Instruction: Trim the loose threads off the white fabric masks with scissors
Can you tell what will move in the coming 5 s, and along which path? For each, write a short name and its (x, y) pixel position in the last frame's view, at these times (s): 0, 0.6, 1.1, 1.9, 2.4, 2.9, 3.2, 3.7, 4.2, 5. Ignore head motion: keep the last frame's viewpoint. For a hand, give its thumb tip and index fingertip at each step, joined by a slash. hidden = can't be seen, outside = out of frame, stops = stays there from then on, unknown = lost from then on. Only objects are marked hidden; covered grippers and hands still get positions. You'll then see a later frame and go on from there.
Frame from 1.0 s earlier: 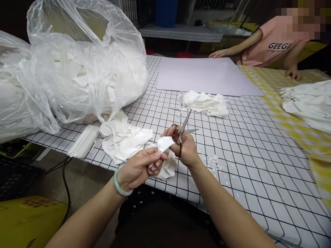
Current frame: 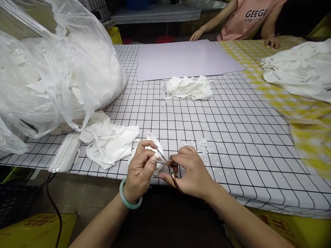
metal scissors: (168, 164) (167, 164) (175, 164) (159, 163) (196, 72) (123, 138) (156, 124) (170, 150) (173, 150) (166, 138)
white fabric mask: (154, 153) (151, 149) (144, 152) (149, 154) (177, 79) (182, 87) stops
white fabric mask: (114, 145) (114, 145) (114, 145) (114, 145) (114, 145) (114, 150) (129, 142) (140, 151) (144, 154) (138, 146)
left hand: (155, 156)/(160, 165) (158, 157)/(162, 167) (169, 157)/(171, 169) (147, 164)/(149, 153) (172, 108)/(176, 100) (108, 147)/(108, 148) (98, 148)/(102, 146) (126, 155)/(129, 155) (141, 144)/(143, 147) (136, 164)/(134, 164)
right hand: (159, 176)/(172, 172) (156, 174)/(171, 174) (165, 171)/(183, 177) (164, 169)/(163, 162) (186, 84)/(190, 76) (129, 141)/(127, 137) (154, 132)/(156, 129) (166, 156)/(166, 153) (161, 155)/(165, 149) (151, 150)/(155, 146)

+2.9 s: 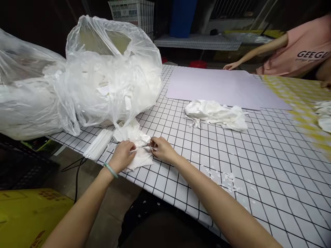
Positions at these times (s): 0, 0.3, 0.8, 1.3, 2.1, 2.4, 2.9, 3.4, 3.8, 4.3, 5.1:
metal scissors: (150, 145) (184, 141) (195, 172) (199, 173) (196, 158) (212, 165) (236, 172) (198, 174) (198, 187) (202, 190) (223, 199)
white fabric mask: (139, 153) (154, 151) (162, 162) (166, 166) (167, 158) (167, 159) (175, 164) (165, 161) (166, 162) (169, 162) (179, 165)
left hand: (135, 149)/(135, 149) (128, 147)/(132, 146) (151, 162)/(153, 162) (164, 156)/(165, 159) (164, 175)/(163, 174) (182, 180)/(190, 193) (200, 189)/(208, 199) (192, 171)/(197, 181) (189, 174)/(196, 184) (193, 180)/(197, 191) (219, 187)/(223, 198)
right hand: (154, 149)/(154, 145) (180, 148)/(183, 146) (188, 176)/(189, 173) (185, 173)/(189, 169) (179, 166)/(183, 163) (189, 163)/(198, 162) (202, 170)/(213, 170) (180, 178)/(185, 179) (187, 196)/(200, 197) (188, 198)/(207, 205) (210, 198)/(230, 220)

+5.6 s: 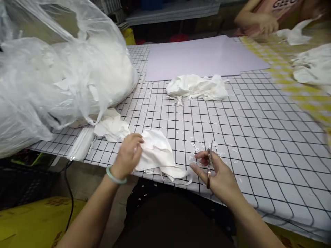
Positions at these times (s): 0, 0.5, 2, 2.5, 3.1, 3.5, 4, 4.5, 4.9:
metal scissors: (209, 161) (144, 148) (179, 142) (175, 158) (178, 164) (181, 164) (218, 163) (174, 132) (192, 90)
white fabric mask: (156, 153) (146, 150) (158, 147) (154, 142) (152, 143) (151, 143) (155, 144) (160, 132) (187, 84)
left hand: (142, 147)/(148, 148) (129, 144)/(130, 150) (156, 157)/(160, 164) (160, 149)/(167, 159) (167, 157)/(170, 170) (171, 159)/(176, 170) (190, 154)/(191, 164) (161, 123)/(164, 121) (145, 117)/(143, 106)
right hand: (191, 162)/(197, 158) (143, 150)/(144, 147) (159, 145)/(164, 144) (160, 166)/(166, 160) (165, 174)/(180, 175) (168, 172)/(188, 178) (201, 166)/(213, 173) (170, 133)/(170, 128) (183, 93)/(193, 92)

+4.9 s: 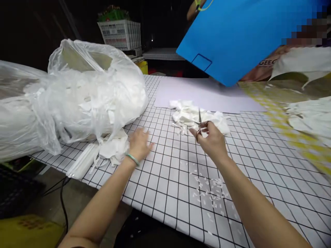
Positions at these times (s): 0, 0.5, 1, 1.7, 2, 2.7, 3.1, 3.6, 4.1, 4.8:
metal scissors: (200, 125) (175, 152) (172, 161) (174, 166) (192, 196) (203, 208) (209, 211) (243, 231) (191, 179) (177, 186)
white fabric mask: (115, 147) (153, 157) (149, 154) (142, 163) (146, 166) (151, 166) (152, 165) (154, 169) (151, 168) (156, 173)
left hand: (152, 141)/(152, 131) (142, 159)/(149, 156) (160, 158)/(163, 161) (167, 172)/(173, 186) (177, 183)/(183, 195) (190, 199)/(199, 209) (200, 202)/(208, 215) (205, 233)/(196, 233) (139, 141)/(141, 143) (151, 166)/(149, 171)
right hand: (191, 127)/(200, 127) (166, 154)/(172, 156) (163, 165)/(170, 161) (162, 175)/(167, 179) (180, 206)/(195, 209) (189, 216)/(212, 229) (197, 216)/(221, 235) (216, 219)/(222, 222) (172, 187)/(182, 183) (161, 183)/(170, 178)

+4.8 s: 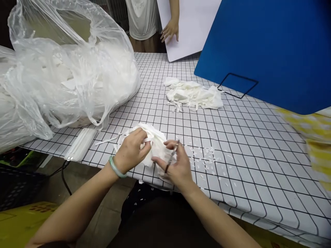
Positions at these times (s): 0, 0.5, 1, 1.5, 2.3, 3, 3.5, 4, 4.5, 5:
metal scissors: (173, 154) (164, 147) (176, 154) (183, 166) (204, 171) (196, 151) (263, 81) (229, 77) (158, 128) (187, 128)
white fabric mask: (153, 148) (146, 142) (144, 143) (145, 143) (154, 146) (163, 153) (211, 127) (196, 94) stops
white fabric mask: hidden hidden hidden hidden hidden hidden (143, 148) (143, 148) (140, 150) (165, 145)
left hand: (147, 140)/(145, 145) (152, 146)/(153, 155) (163, 149)/(169, 157) (174, 158)/(176, 169) (201, 161)/(203, 171) (158, 152)/(166, 140) (207, 130)/(207, 113) (149, 105)/(152, 103) (146, 135)/(145, 135) (160, 139)/(159, 142)
right hand: (157, 154)/(166, 149) (154, 150)/(159, 147) (162, 164)/(168, 160) (171, 176)/(185, 177) (193, 170)/(211, 189) (175, 160)/(181, 159) (223, 85)/(224, 94) (213, 86)/(219, 83) (154, 136)/(156, 133) (171, 136)/(176, 133)

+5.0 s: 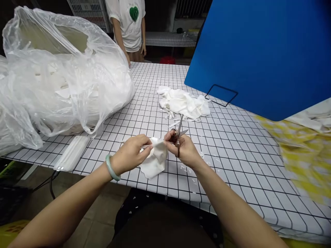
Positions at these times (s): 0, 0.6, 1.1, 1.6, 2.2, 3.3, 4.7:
metal scissors: (178, 136) (190, 146) (178, 158) (179, 169) (182, 169) (186, 153) (168, 154)
white fabric mask: (154, 156) (161, 152) (161, 152) (168, 150) (172, 148) (164, 162) (155, 164)
left hand: (153, 146)/(152, 150) (168, 161)/(176, 168) (167, 154)/(173, 164) (172, 160)/(178, 168) (175, 162)/(181, 171) (146, 139)/(143, 139) (154, 149)/(159, 159)
right hand: (163, 144)/(168, 140) (170, 148)/(176, 147) (162, 169)/(167, 167) (169, 179)/(183, 180) (171, 177)/(186, 181) (173, 157)/(180, 154) (151, 161)/(156, 160)

